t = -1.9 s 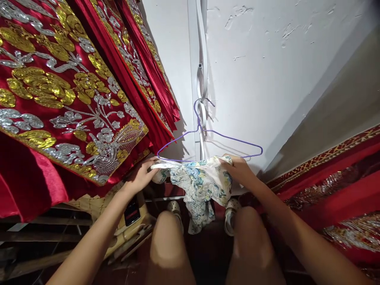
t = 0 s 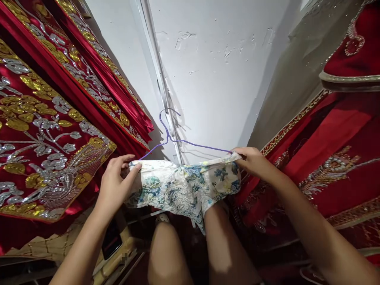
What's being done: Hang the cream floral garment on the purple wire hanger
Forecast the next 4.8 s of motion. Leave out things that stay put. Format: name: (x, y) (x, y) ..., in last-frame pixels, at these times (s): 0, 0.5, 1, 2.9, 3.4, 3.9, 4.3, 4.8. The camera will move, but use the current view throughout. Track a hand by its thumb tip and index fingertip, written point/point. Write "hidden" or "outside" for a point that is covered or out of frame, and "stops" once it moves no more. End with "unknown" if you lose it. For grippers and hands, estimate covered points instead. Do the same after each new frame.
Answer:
cream floral garment: (185, 188) (201, 192) (184, 190) hidden (169, 197) (167, 202) (170, 199) (179, 184)
left hand: (140, 165)/(137, 161) (146, 163)/(150, 158) (137, 165)/(144, 163) unknown

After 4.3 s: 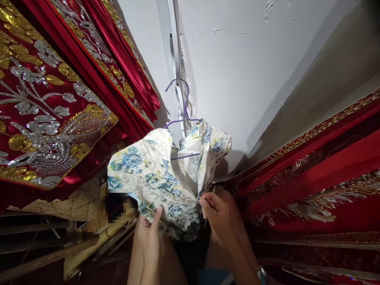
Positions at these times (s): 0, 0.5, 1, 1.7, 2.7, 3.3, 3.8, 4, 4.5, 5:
cream floral garment: (171, 180) (181, 167) (181, 164) (181, 165) (170, 166) (187, 157) (183, 162) (184, 166) (180, 165) (189, 167)
left hand: (160, 205)/(153, 202) (196, 206)/(194, 204) (189, 206)/(191, 205) (189, 208)/(190, 211) (185, 197)/(187, 200) (173, 134)/(173, 146) (181, 145)/(183, 154) (185, 147)/(185, 157) (169, 143)/(172, 153) (127, 171)/(126, 178)
right hand: (201, 199)/(200, 205) (199, 204)/(198, 208) (192, 207)/(192, 206) (192, 198)/(193, 206) (190, 137)/(189, 144) (179, 166)/(176, 170) (188, 146)/(189, 160) (190, 144)/(191, 159) (182, 156)/(185, 169) (195, 181)/(202, 196)

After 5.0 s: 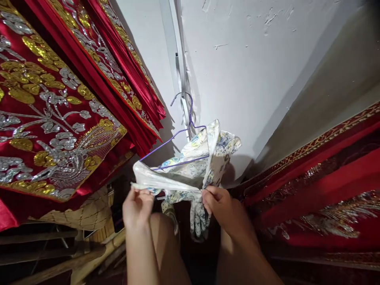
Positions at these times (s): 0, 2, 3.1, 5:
cream floral garment: (196, 176) (195, 201) (180, 188) (192, 189)
left hand: (135, 180)/(134, 187) (151, 191)/(154, 189) (130, 186)/(127, 190) (145, 145)/(145, 146)

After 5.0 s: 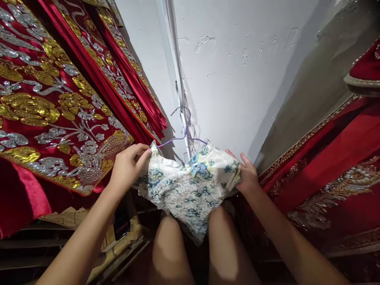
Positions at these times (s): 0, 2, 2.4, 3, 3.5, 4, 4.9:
cream floral garment: (190, 188) (180, 197) (178, 191) (189, 176) (184, 176) (178, 178) (180, 174)
purple wire hanger: (188, 146) (187, 146) (182, 149) (180, 150) (175, 149) (175, 149) (179, 151)
left hand: (151, 150)/(151, 151) (176, 209)/(181, 205) (157, 209)/(153, 204) (193, 214)/(194, 215) (192, 216)/(195, 219) (194, 212)/(196, 217) (121, 173)/(123, 174)
right hand: (240, 152)/(225, 152) (198, 202)/(198, 210) (200, 203)/(206, 215) (192, 215)/(196, 224) (191, 217)/(196, 224) (188, 161)/(195, 170) (194, 185)/(199, 194)

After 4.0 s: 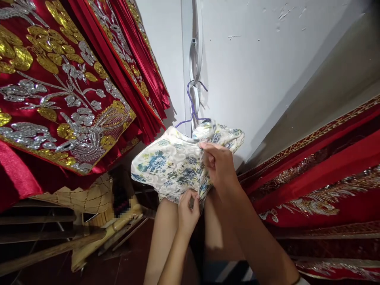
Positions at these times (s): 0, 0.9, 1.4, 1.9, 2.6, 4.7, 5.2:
cream floral garment: (184, 162) (187, 158) (209, 187) (208, 198) (186, 174) (202, 155) (204, 162)
purple wire hanger: (194, 125) (189, 132) (194, 130) (194, 130) (194, 130) (178, 106) (202, 112)
left hand: (197, 196)/(199, 201) (121, 152)/(124, 154) (183, 176)/(182, 178) (207, 182)/(206, 165) unknown
right hand: (201, 144)/(208, 154) (201, 171)/(205, 179) (227, 194)/(228, 200) (212, 165)/(204, 188) (208, 147)/(213, 153) unknown

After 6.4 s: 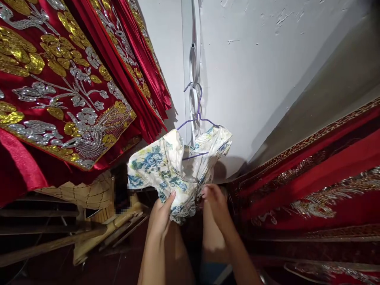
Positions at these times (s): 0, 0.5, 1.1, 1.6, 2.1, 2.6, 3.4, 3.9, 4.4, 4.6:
cream floral garment: (179, 170) (184, 177) (200, 169) (190, 164) (195, 165) (200, 169) (191, 162) (207, 172) (207, 198) (202, 222)
purple wire hanger: (198, 133) (201, 136) (202, 137) (201, 126) (201, 126) (201, 126) (192, 130) (198, 130) stops
left hand: (176, 191)/(174, 184) (179, 198)/(176, 191) (202, 210)/(199, 201) (204, 201)/(205, 207) (197, 186)/(196, 182) (193, 145)/(193, 148) (134, 147)/(137, 152) (183, 171)/(181, 176) (203, 178)/(203, 180) (189, 187)/(194, 189)
right hand: (208, 187)/(208, 190) (202, 199)/(206, 215) (203, 209)/(200, 219) (204, 154)/(204, 160) (202, 145)/(202, 155) (197, 150)/(197, 160) (200, 168)/(200, 179) (230, 180)/(231, 187) unknown

